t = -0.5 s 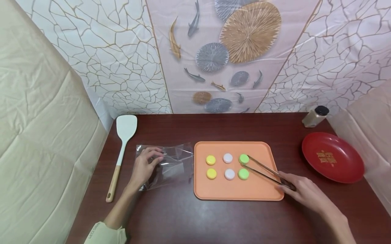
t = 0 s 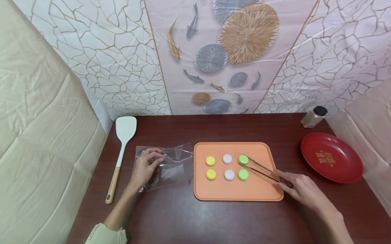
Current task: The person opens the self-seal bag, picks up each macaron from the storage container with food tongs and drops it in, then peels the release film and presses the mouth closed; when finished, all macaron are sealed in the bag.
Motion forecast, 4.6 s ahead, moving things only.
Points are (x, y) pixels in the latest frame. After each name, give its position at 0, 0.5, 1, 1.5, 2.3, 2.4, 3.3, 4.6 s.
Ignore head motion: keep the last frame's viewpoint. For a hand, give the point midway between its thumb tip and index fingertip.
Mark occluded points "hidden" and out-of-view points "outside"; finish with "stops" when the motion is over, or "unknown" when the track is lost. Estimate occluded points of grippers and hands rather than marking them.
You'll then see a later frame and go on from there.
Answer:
metal food tongs: (267, 173) (257, 171) (227, 171) (208, 163) (187, 162) (186, 162) (171, 162) (224, 168)
green macaron: (243, 159) (231, 159) (202, 163) (184, 159) (163, 162) (161, 163) hidden hidden
right hand: (276, 179) (266, 177) (240, 174) (223, 167) (200, 165) (197, 165) (182, 162) (238, 178)

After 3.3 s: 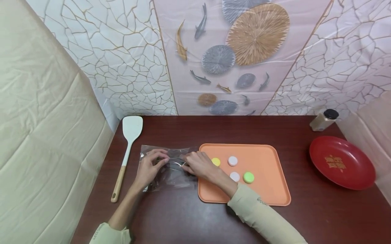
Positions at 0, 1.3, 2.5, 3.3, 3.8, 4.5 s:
metal food tongs: (177, 163) (230, 171) (277, 190) (268, 184) (250, 177) (217, 167)
green macaron: (249, 177) (249, 177) (248, 177) (236, 171) (219, 168) (191, 163)
right hand: (187, 163) (244, 180) (295, 206) (284, 196) (264, 186) (236, 175)

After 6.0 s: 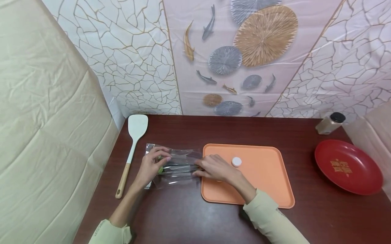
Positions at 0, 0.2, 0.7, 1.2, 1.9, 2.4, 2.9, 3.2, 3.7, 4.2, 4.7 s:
metal food tongs: (186, 168) (184, 168) (180, 167) (187, 166) (229, 171) (257, 170) (262, 176) (262, 177) (260, 175) (236, 173) (213, 168)
pale lilac macaron: (236, 161) (236, 161) (236, 161) (236, 161) (236, 161) (236, 161) (236, 161) (236, 162) (232, 162) (208, 163) (189, 162)
right hand: (200, 171) (198, 171) (195, 170) (205, 171) (246, 179) (272, 178) (277, 187) (276, 187) (272, 184) (251, 182) (229, 174)

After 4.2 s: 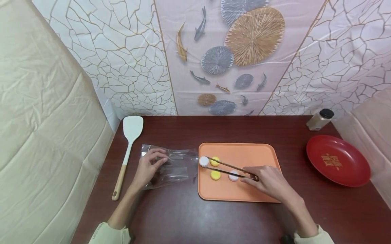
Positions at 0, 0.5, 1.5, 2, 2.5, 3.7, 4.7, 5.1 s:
metal food tongs: (231, 170) (208, 166) (189, 161) (189, 160) (190, 162) (260, 185) (264, 184) (248, 179)
pale lilac macaron: (203, 161) (185, 161) (167, 155) stops
pale lilac macaron: (233, 176) (233, 176) (233, 176) (233, 176) (233, 176) (233, 176) (231, 172) (218, 169)
right hand: (246, 178) (224, 172) (203, 167) (202, 167) (203, 168) (274, 194) (276, 191) (261, 185)

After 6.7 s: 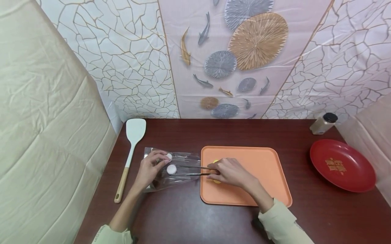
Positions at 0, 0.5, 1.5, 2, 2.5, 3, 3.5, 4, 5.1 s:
metal food tongs: (195, 171) (188, 171) (229, 168) (239, 171) (239, 170) (221, 171) (212, 167) (212, 165) (205, 164)
pale lilac macaron: (172, 169) (164, 170) stops
yellow macaron: (216, 162) (216, 162) (216, 162) (216, 162) (216, 163) (197, 165) (190, 162) (190, 161) (184, 162)
right hand: (213, 175) (207, 175) (243, 174) (252, 178) (251, 177) (234, 176) (225, 172) (226, 171) (218, 170)

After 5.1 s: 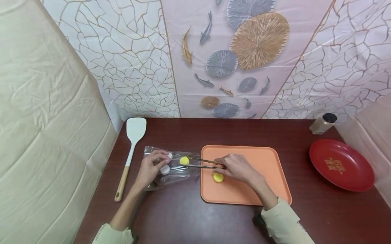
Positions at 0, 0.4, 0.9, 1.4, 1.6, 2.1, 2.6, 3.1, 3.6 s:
metal food tongs: (205, 163) (200, 161) (201, 162) (215, 166) (229, 170) (243, 183) (246, 186) (241, 180) (223, 173)
yellow macaron: (218, 178) (218, 178) (218, 178) (218, 178) (218, 178) (218, 178) (218, 177) (213, 169) (199, 165)
right hand: (219, 169) (214, 167) (215, 169) (233, 175) (243, 178) (256, 191) (258, 193) (253, 186) (237, 179)

